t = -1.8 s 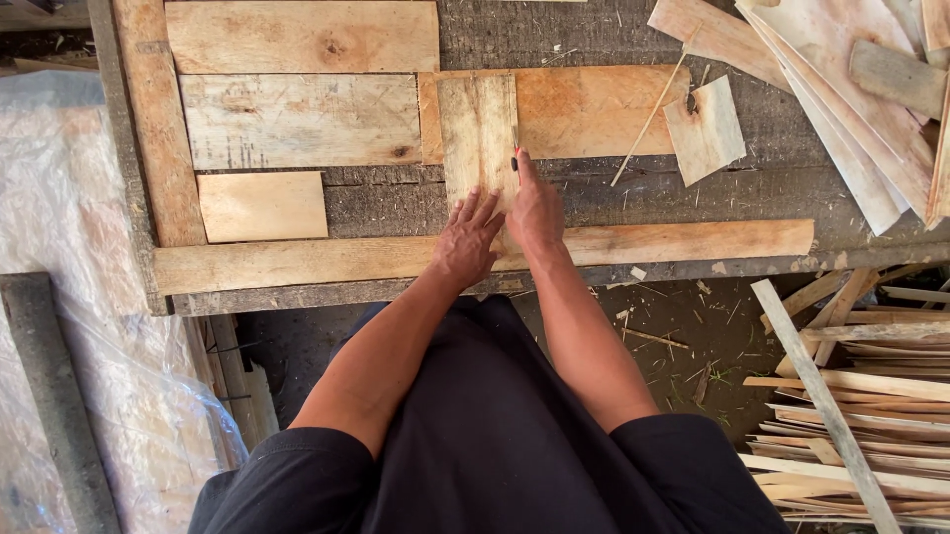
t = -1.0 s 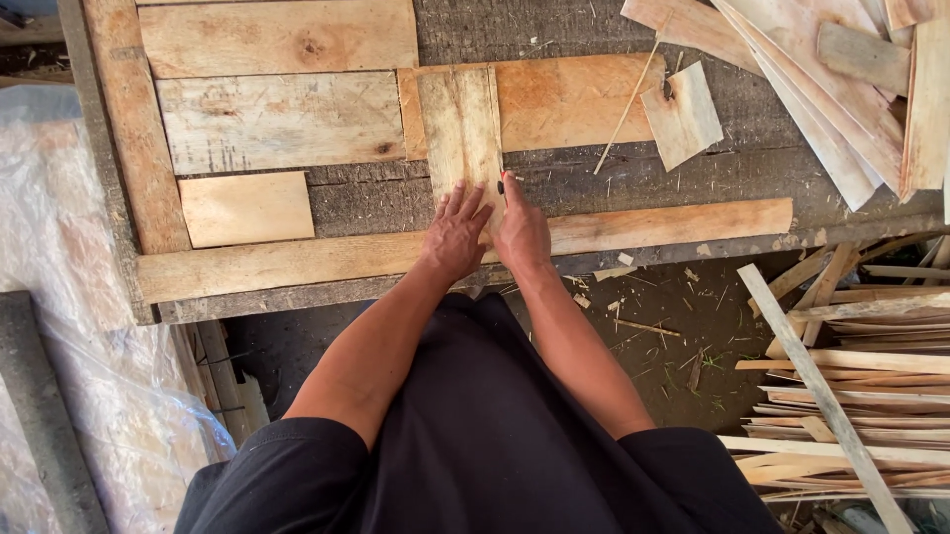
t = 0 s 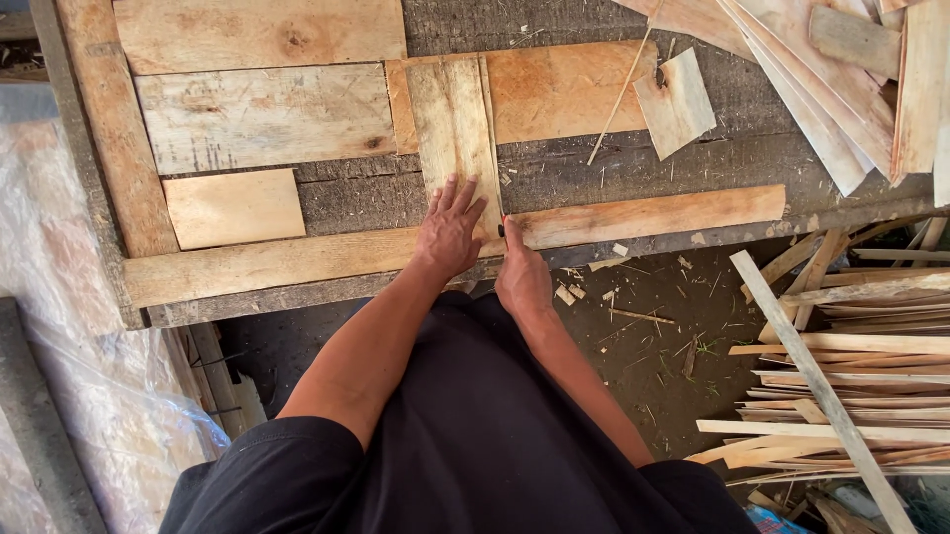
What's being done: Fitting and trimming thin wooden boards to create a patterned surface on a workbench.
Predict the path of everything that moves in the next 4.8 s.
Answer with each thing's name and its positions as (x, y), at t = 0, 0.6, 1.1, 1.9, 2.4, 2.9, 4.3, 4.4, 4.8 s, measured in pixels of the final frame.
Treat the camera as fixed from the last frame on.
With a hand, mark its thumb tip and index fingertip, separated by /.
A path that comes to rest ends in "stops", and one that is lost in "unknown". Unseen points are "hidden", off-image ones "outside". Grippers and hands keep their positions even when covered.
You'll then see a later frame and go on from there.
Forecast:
red utility knife: (502, 228) (505, 248) (512, 264) (632, 131) (619, 163) stops
pale yellowish rectangular board: (454, 148) (450, 150) (456, 148) (459, 163) (459, 163) (461, 169) (448, 181) stops
thin pale wood sliver: (490, 141) (490, 141) (490, 141) (490, 141) (490, 141) (509, 156) (720, 156) stops
left hand: (481, 243)/(483, 197) (491, 239)/(482, 197) (491, 240)/(483, 197) (417, 201)/(419, 184) (426, 214)/(414, 192) (443, 211)/(437, 194) (353, 203)/(322, 182) (347, 201)/(332, 183) (347, 204)/(341, 196)
right hand: (509, 255)/(511, 217) (509, 271)/(513, 233) (514, 297)/(519, 255) (613, 162)/(645, 124) (527, 185)/(541, 170) (515, 199)/(524, 183) (547, 171)/(543, 172) (546, 167)/(537, 167) (551, 161)/(545, 161)

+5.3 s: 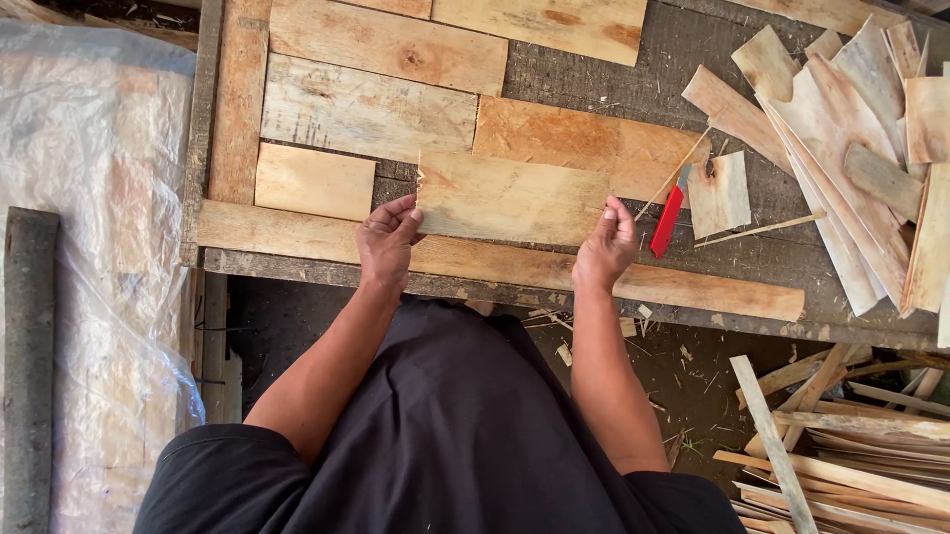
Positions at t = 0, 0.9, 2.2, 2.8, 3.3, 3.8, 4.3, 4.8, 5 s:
pale yellowish rectangular board: (512, 199) (512, 202) (483, 221) (480, 216) stops
left hand: (419, 211)/(417, 199) (412, 212)/(410, 204) (417, 220)/(418, 209) (395, 206)/(394, 207) (396, 204)/(394, 205) (396, 204)/(394, 204) (395, 205)/(393, 207) (393, 212)/(388, 189) (393, 209)/(397, 183)
right hand: (607, 208)/(612, 199) (620, 215)/(589, 208) (557, 229)/(568, 215) (560, 222)/(563, 216) (553, 220)/(559, 217) stops

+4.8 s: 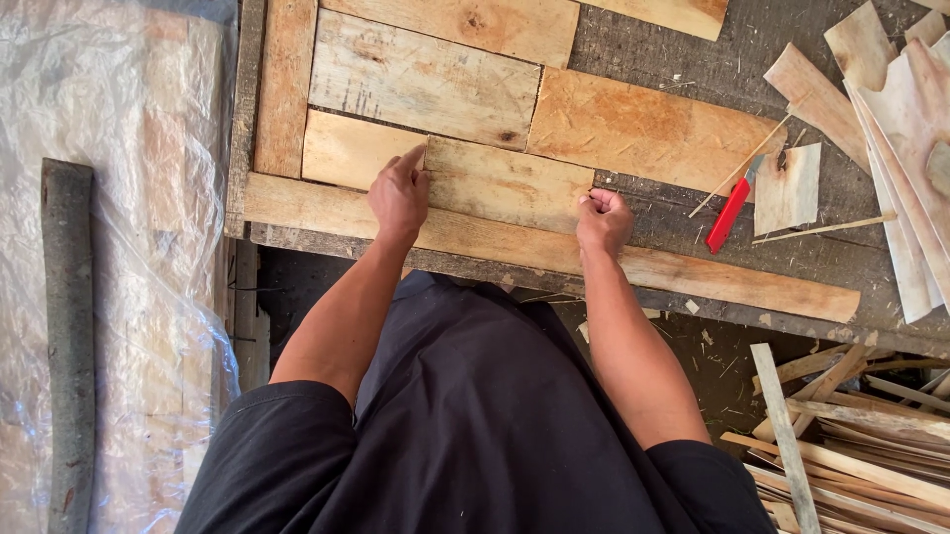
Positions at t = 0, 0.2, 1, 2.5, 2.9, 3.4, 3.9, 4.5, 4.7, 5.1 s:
left hand: (422, 177)/(418, 152) (421, 174)/(428, 147) (425, 176)/(430, 148) (349, 198)/(287, 176) (349, 201)/(290, 175) (384, 194)/(333, 162) (436, 189)/(409, 155) (430, 189)/(407, 152) (389, 179)/(358, 147) (365, 189)/(309, 165)
right hand: (582, 199)/(591, 194) (584, 196)/(590, 194) (588, 194)/(594, 192) (582, 249)/(616, 218) (582, 256)/(618, 228) (561, 235)/(593, 200) (558, 232)/(593, 196) (557, 232)/(593, 196) (556, 231)/(594, 195) (470, 209)/(469, 187)

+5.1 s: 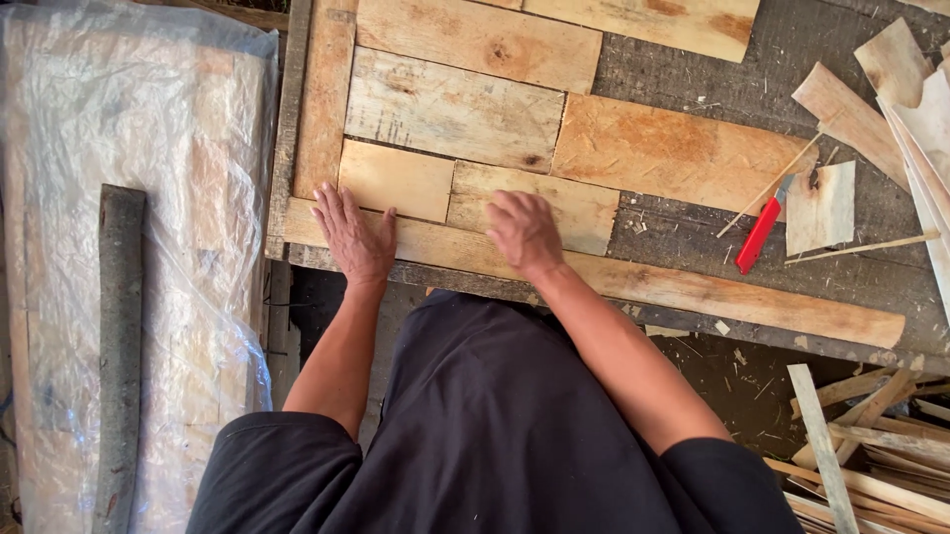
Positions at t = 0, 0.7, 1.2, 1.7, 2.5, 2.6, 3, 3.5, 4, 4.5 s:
left hand: (393, 209)/(341, 186) (392, 211)/(346, 190) (394, 211)/(346, 190) (401, 213)/(348, 190) (509, 193)/(482, 151) (531, 187)/(511, 142) (552, 154)/(539, 107) (551, 152)/(540, 106) (557, 152)/(545, 105) (532, 136)/(504, 90)
right hand: (494, 227)/(493, 205) (436, 228)/(440, 182) (438, 227)/(442, 179) (438, 225)/(446, 177) (629, 244)/(659, 219) (654, 260)/(686, 236) (673, 284)/(704, 259) (648, 239)/(674, 208) (618, 185)/(638, 135) (583, 163)/(599, 105)

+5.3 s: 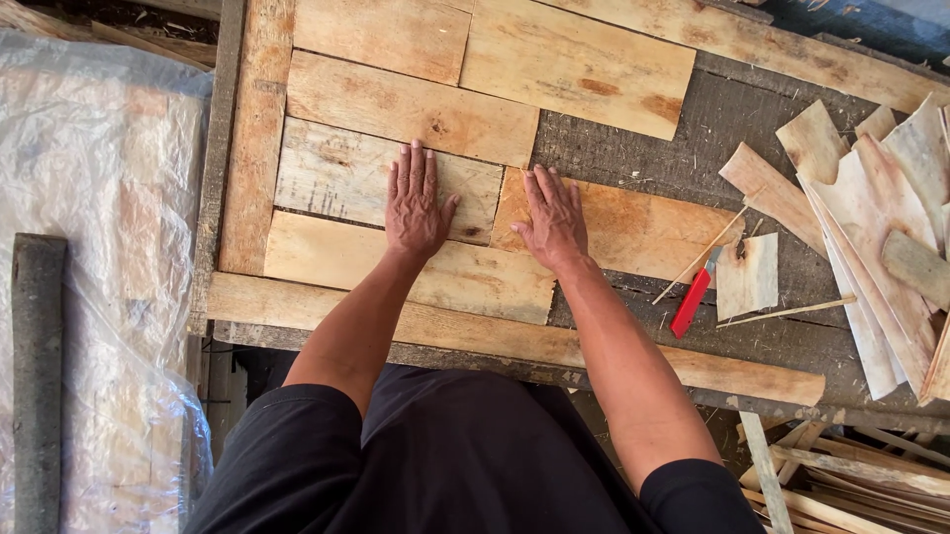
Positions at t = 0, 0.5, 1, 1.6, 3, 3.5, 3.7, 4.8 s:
red utility knife: (693, 297) (693, 297) (693, 297) (693, 297) (752, 320) (858, 316) (879, 306) (894, 344)
thin wood sliver: (699, 255) (699, 255) (699, 255) (699, 255) (699, 255) (699, 255) (699, 255) (746, 261)
thin pale wood sliver: (785, 311) (785, 311) (785, 311) (785, 311) (785, 311) (785, 311) (785, 311) (902, 271)
left hand: (460, 195)/(427, 149) (457, 197)/(427, 153) (500, 239)/(490, 191) (441, 168)/(397, 120) (523, 301)/(507, 263) (651, 334)/(651, 320) (663, 304)/(663, 292) (714, 323)/(710, 327)
right hand: (513, 227)/(530, 169) (627, 262)/(663, 235) (624, 305)/(667, 284) (625, 305)/(684, 289) (711, 335)/(724, 325) (807, 338)/(813, 317) (826, 324)/(831, 299) (863, 302)/(868, 305)

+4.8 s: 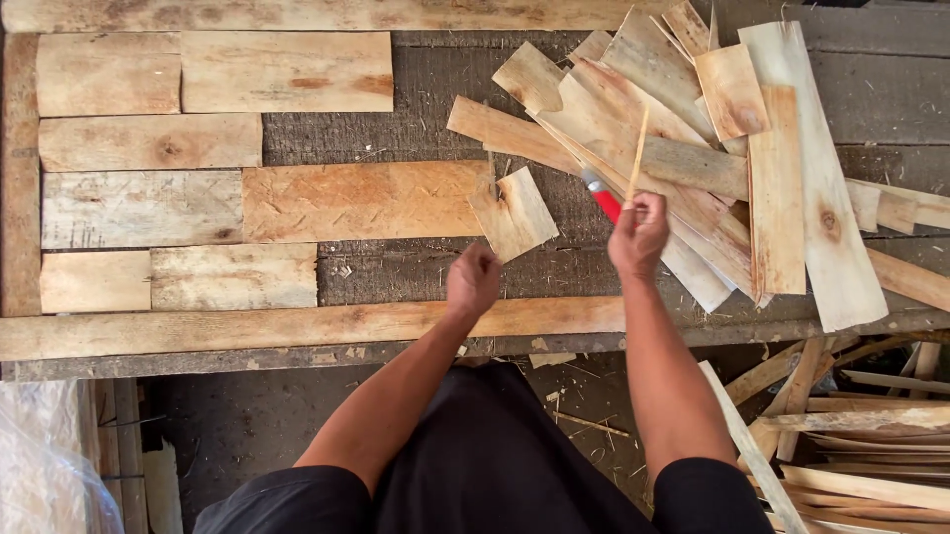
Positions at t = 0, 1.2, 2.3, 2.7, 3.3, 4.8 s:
red utility knife: (606, 200) (606, 200) (606, 200) (606, 200) (606, 200) (569, 241)
small squarish wood piece with dark knot: (514, 214) (514, 214) (376, 216) (406, 225) (415, 208) (383, 217)
thin wood sliver: (491, 190) (457, 227) (481, 133) (553, 165) (657, 453) hidden
thin pale wood sliver: (638, 156) (446, 223) (483, 136) (552, 161) (674, 453) hidden
left hand: (493, 259)/(492, 265) (464, 266)/(461, 253) (372, 242)/(362, 232) (391, 244)/(384, 231) (394, 233)/(369, 218) (355, 239)/(333, 226)
right hand: (627, 200)/(630, 201) (499, 265)/(502, 261) (488, 186)/(504, 190) (546, 190)/(552, 193) (641, 444)/(637, 438) (590, 268)/(600, 247)

